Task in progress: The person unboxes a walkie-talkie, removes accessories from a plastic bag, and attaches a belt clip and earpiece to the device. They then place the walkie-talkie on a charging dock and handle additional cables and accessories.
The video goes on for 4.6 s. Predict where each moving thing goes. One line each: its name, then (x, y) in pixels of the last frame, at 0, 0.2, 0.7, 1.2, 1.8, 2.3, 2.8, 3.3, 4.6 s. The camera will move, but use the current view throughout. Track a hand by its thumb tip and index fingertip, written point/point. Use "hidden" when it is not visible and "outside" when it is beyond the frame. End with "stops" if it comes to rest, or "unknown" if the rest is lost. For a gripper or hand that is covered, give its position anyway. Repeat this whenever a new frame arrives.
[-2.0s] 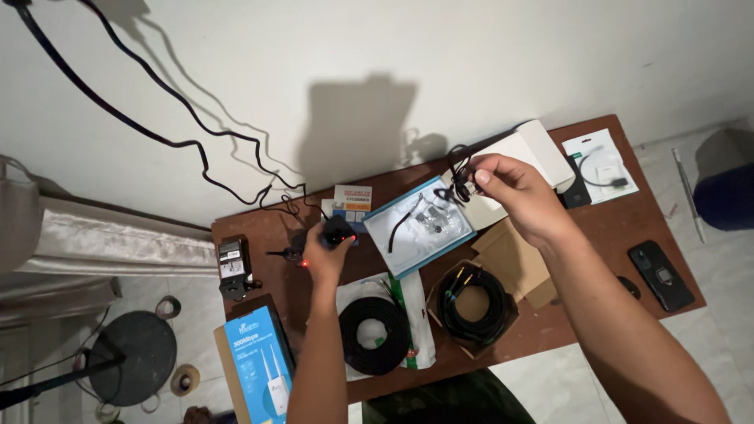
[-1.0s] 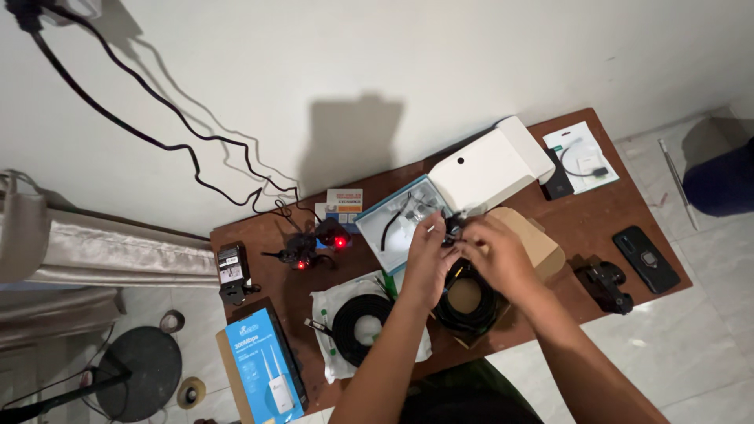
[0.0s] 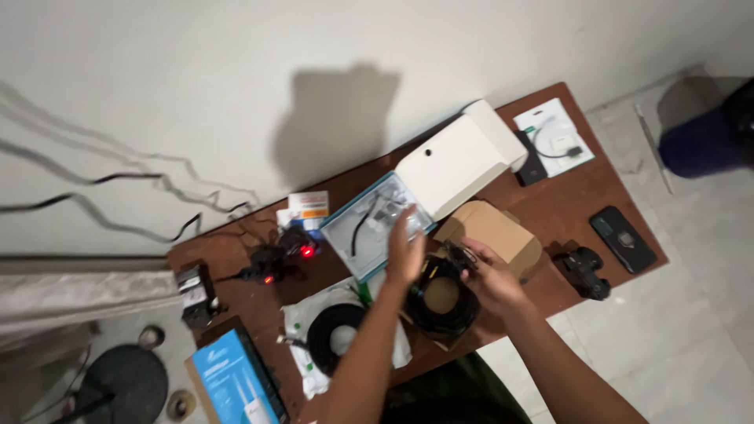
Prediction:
black wired earpiece: (459, 257) (475, 247) (485, 237) (439, 235) (408, 223) (414, 249) (412, 302) (398, 324) (394, 323)
small clear plastic bag: (386, 212) (398, 203) (398, 217) (425, 263) (375, 237) (371, 263) (377, 268) (376, 301) (381, 318)
left hand: (421, 230)/(412, 205) (416, 209)/(399, 193) (408, 218)/(400, 214) (419, 260)/(419, 250) (385, 252)/(373, 247) (374, 262)/(371, 247) (384, 275)/(381, 249) (385, 299)/(379, 265) (387, 313)/(375, 301)
right hand: (471, 254)/(464, 238) (483, 246)/(477, 225) (504, 227)/(491, 230) (444, 260)/(437, 246) (396, 247)/(399, 233) (419, 269)/(412, 256) (419, 321)/(415, 297) (427, 346)/(397, 333) (399, 325)/(397, 318)

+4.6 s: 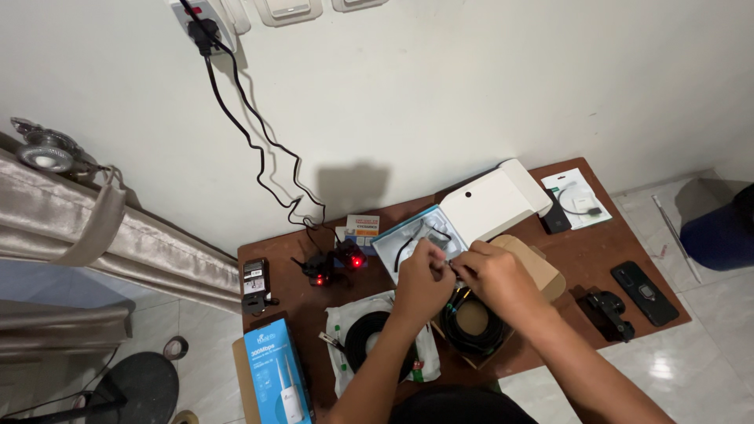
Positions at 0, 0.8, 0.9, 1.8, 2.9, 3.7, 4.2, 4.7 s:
black wired earpiece: (454, 271) (447, 276) (449, 275) (446, 230) (442, 211) (441, 230) (437, 239) (435, 247)
small clear plastic bag: (445, 264) (435, 275) (439, 275) (431, 218) (439, 207) (440, 232) (438, 239) (432, 248)
left hand: (447, 266)/(439, 257) (427, 263)/(425, 264) (432, 266)/(429, 265) (442, 238)/(443, 236) (429, 199)/(425, 197) (433, 220)/(431, 220) (435, 233)/(432, 231) (428, 243)/(423, 241)
right hand: (459, 268)/(459, 262) (444, 286)/(439, 263) (446, 280)/(449, 268) (440, 233)/(445, 228) (445, 196)/(442, 196) (444, 229)/(446, 215) (442, 236)/(450, 234) (430, 260)/(426, 246)

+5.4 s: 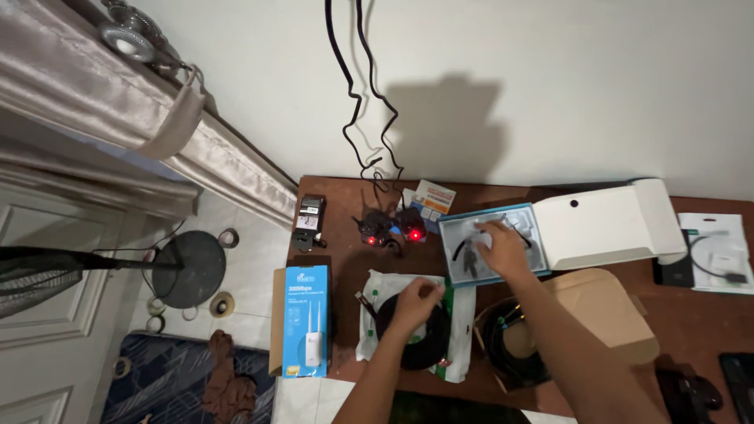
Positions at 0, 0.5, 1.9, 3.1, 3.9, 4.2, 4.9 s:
black walkie-talkie: (409, 220) (412, 222) (471, 251) (589, 254) (577, 268) (568, 264) (545, 253)
black walkie-talkie antenna: (403, 203) (403, 203) (495, 216) (683, 197) (669, 217) (652, 211) (641, 210)
left hand: (440, 289)/(434, 288) (429, 276)/(423, 271) (470, 269)/(449, 232) (606, 298)/(607, 242) (589, 309)/(592, 260) (579, 304)/(578, 251) (566, 282)/(560, 253)
right hand: (478, 245)/(478, 228) (429, 241)/(430, 216) (463, 267)/(464, 252) (675, 188)/(666, 184) (693, 213)/(687, 177) (670, 203)/(664, 176) (670, 204)/(649, 177)

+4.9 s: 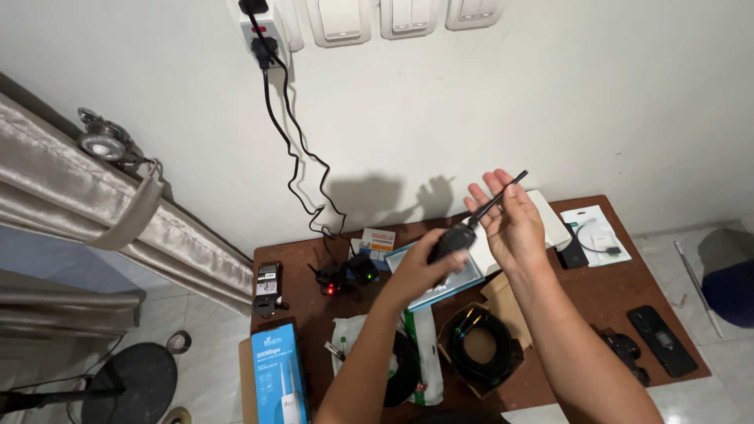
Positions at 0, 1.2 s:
black walkie-talkie: (451, 244) (355, 305)
black walkie-talkie antenna: (498, 197) (407, 263)
left hand: (464, 254)/(459, 240) (351, 297)/(365, 290)
right hand: (512, 188)/(497, 175) (414, 263)/(424, 254)

